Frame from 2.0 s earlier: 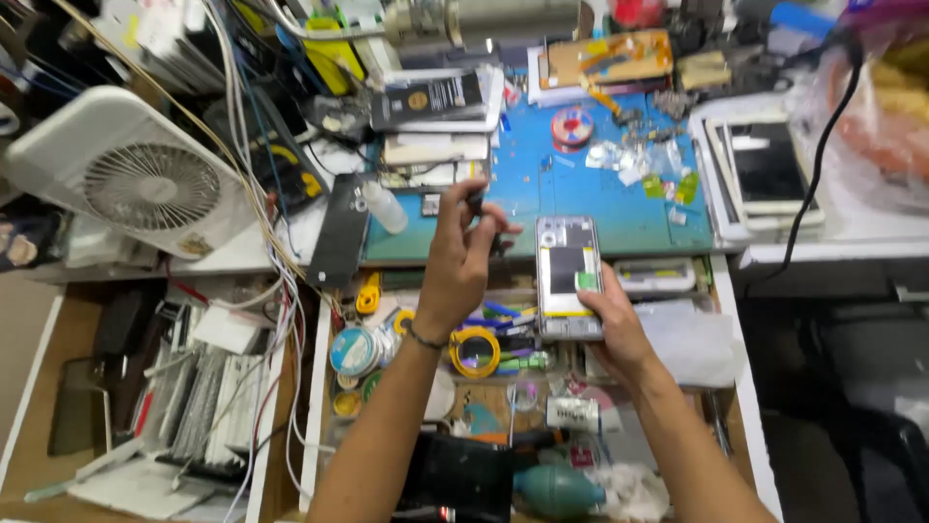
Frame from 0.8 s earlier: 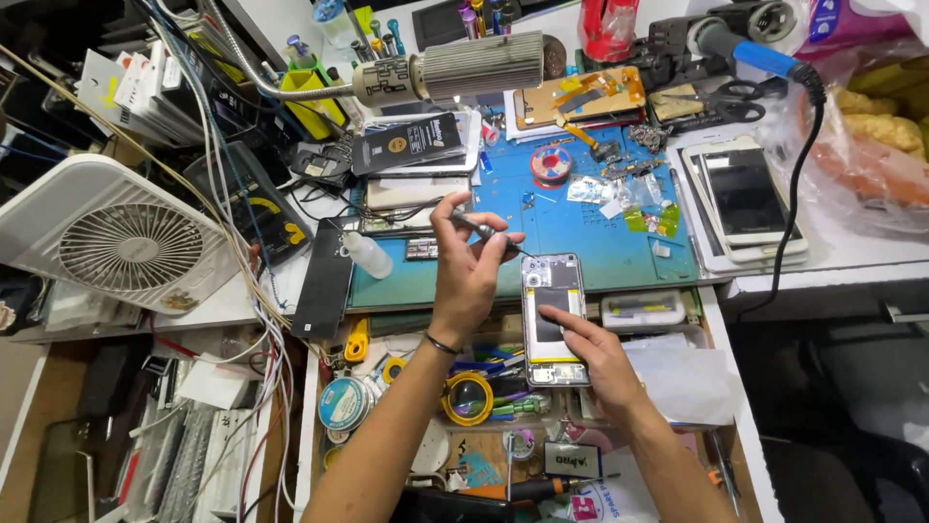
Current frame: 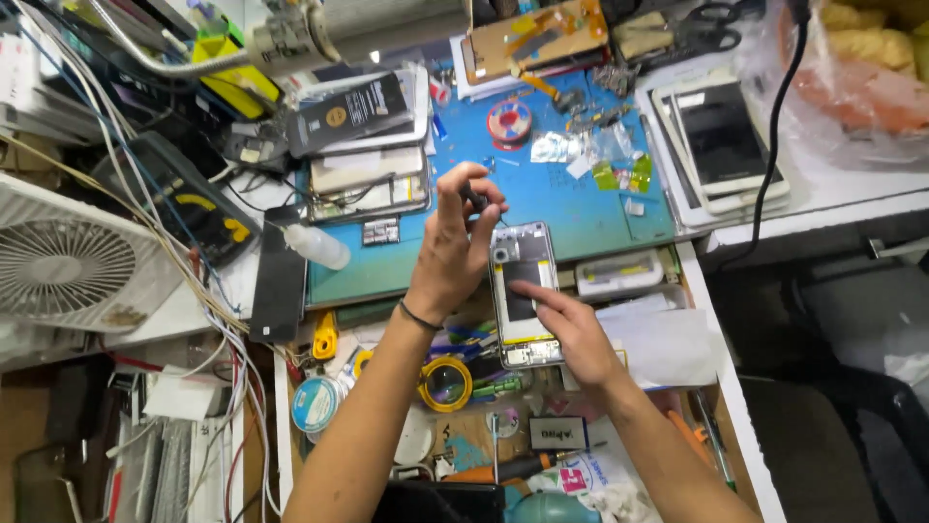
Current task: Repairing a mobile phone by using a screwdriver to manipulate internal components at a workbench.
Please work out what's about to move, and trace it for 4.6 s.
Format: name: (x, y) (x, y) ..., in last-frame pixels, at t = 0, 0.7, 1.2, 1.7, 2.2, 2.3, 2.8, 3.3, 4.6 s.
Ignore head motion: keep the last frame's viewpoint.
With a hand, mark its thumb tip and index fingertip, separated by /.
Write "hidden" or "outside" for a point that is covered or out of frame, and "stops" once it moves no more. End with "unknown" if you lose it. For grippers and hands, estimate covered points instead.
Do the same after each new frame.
opened smartphone with exposed internals: (527, 293) (529, 292) (529, 293) (536, 284) (595, 246) (594, 246) (526, 287) stops
small precision screwdriver: (478, 202) (509, 197) (523, 200) (430, 235) (422, 227) (420, 225) (413, 217) (495, 203) hidden
left hand: (494, 207)/(483, 169) (521, 205)/(520, 170) (542, 207)/(537, 180) (451, 232)/(419, 200) (472, 359)/(496, 304) (471, 355)/(491, 299) (425, 218)/(388, 175) (501, 206)/(499, 169) (521, 205)/(506, 192)
right hand: (539, 308)/(513, 282) (542, 303)/(515, 279) (541, 306)/(515, 281) (552, 299)/(525, 278) (607, 276)/(591, 249) (606, 275)/(590, 249) (542, 314)/(512, 297) (541, 301)/(517, 270) (539, 303)/(515, 271)

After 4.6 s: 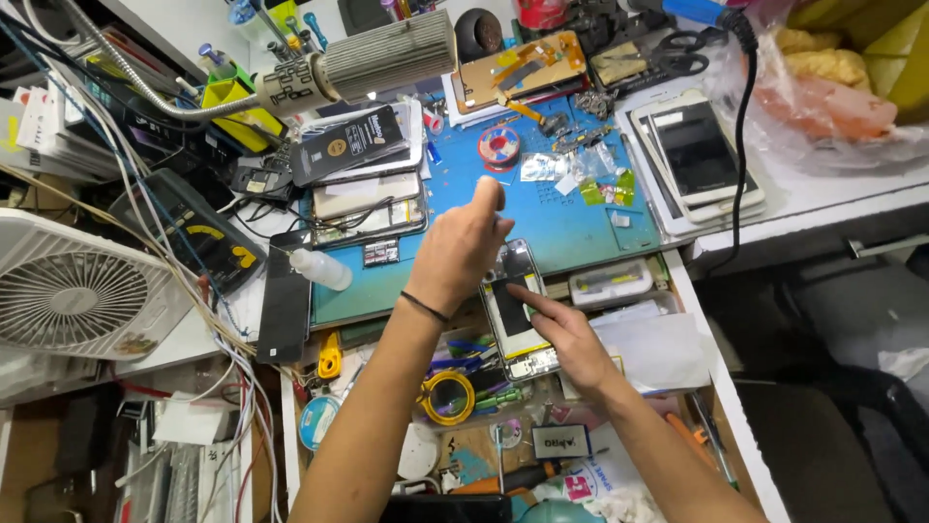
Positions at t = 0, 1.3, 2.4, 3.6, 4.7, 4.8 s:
left hand: (512, 224)/(497, 212) (539, 212)/(505, 199) (506, 219)/(518, 200) stops

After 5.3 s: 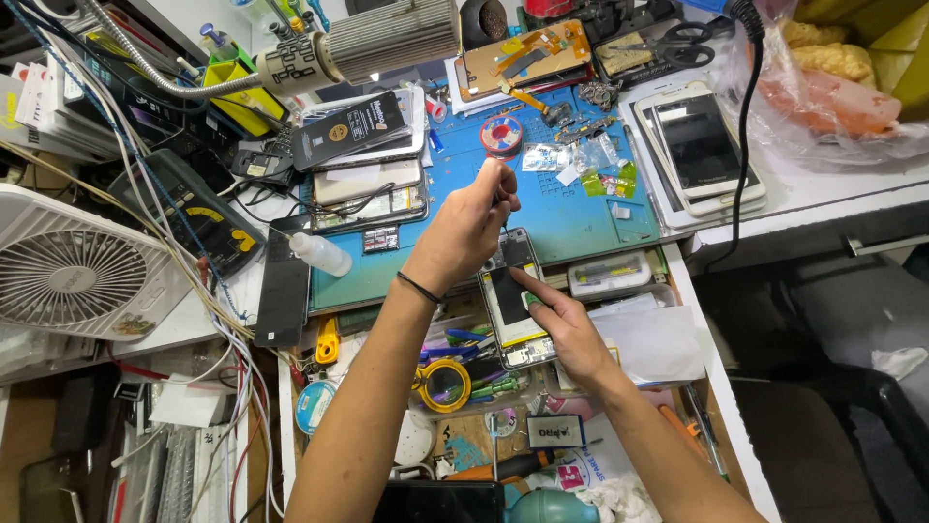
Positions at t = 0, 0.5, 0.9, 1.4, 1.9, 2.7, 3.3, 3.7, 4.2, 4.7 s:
small precision screwdriver: (502, 205) (502, 204) (510, 223) hidden hidden hidden (435, 235) (429, 241) (415, 222) (501, 201)
left hand: (504, 207)/(512, 194) (502, 202)/(513, 188) (496, 225)/(501, 220) (504, 227)/(508, 227) (505, 224)/(505, 226) (508, 225)/(506, 227) (428, 245)/(423, 237) (422, 252)/(420, 242) (429, 236)/(422, 228) (508, 195)/(506, 179)

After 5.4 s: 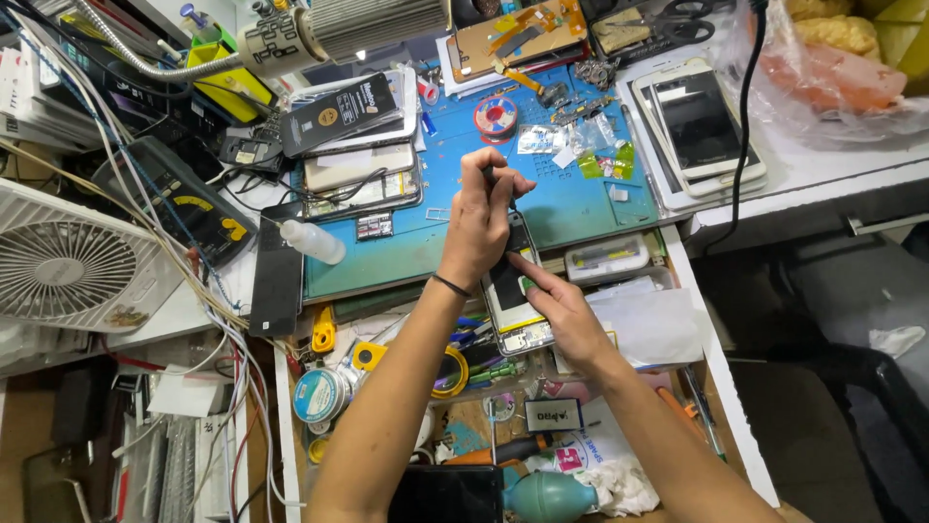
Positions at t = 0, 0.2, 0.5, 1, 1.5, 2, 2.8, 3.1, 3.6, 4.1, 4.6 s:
left hand: (507, 179)/(505, 168) (511, 179)/(507, 166) (512, 192)/(516, 179) (510, 189)/(504, 178) (537, 189)/(527, 168) (536, 173)/(513, 151) (532, 201)/(542, 165) (550, 175)/(519, 169) (550, 181)/(521, 163) (555, 189)/(531, 164) (529, 190)/(537, 169)

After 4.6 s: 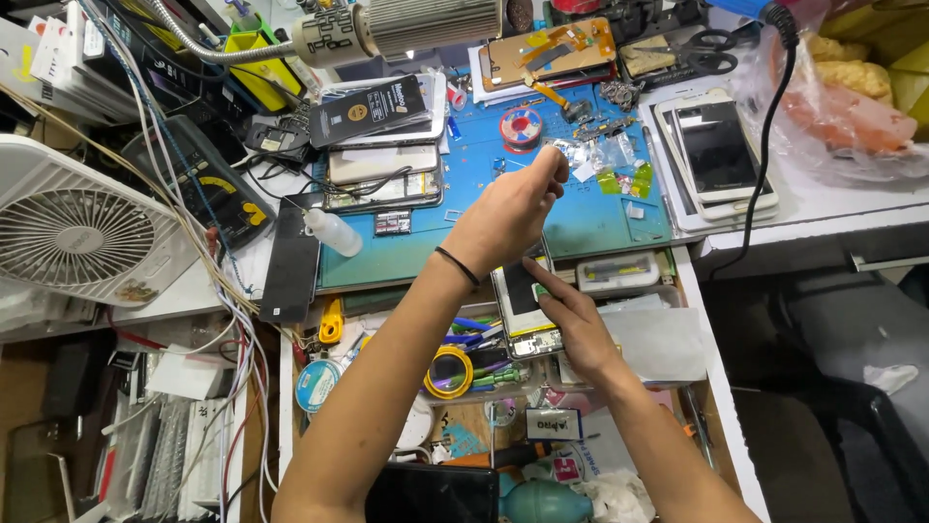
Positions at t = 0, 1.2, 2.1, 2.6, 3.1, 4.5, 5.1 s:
small precision screwdriver: hidden hidden hidden hidden hidden (552, 213) (417, 233)
left hand: (549, 200)/(559, 181) (545, 201)/(558, 184) (547, 199)/(559, 180) (537, 200)/(544, 177) (524, 218)/(526, 224) (527, 217)/(532, 219) (426, 236)/(421, 244)

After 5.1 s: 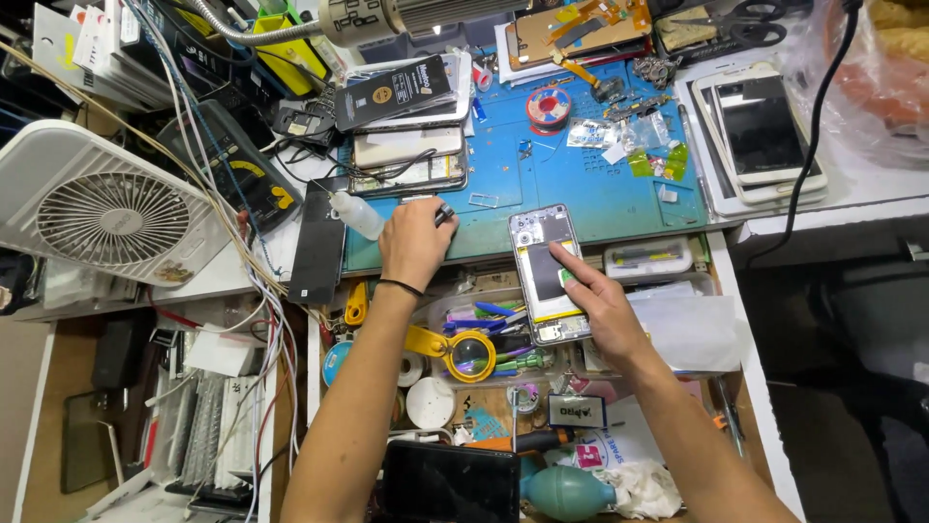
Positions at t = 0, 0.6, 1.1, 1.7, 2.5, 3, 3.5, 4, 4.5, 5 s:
small precision screwdriver: (441, 216) (439, 202) (491, 218) (493, 218) (517, 221) hidden hidden hidden hidden hidden
left hand: (450, 220)/(445, 228) (447, 196)/(445, 179) (500, 221)/(496, 208) (503, 219)/(499, 209) (525, 235)/(533, 217) (533, 204)/(506, 206) (532, 210)/(506, 205) (542, 226)/(514, 201) (545, 224)/(512, 197) (537, 216)/(511, 187)

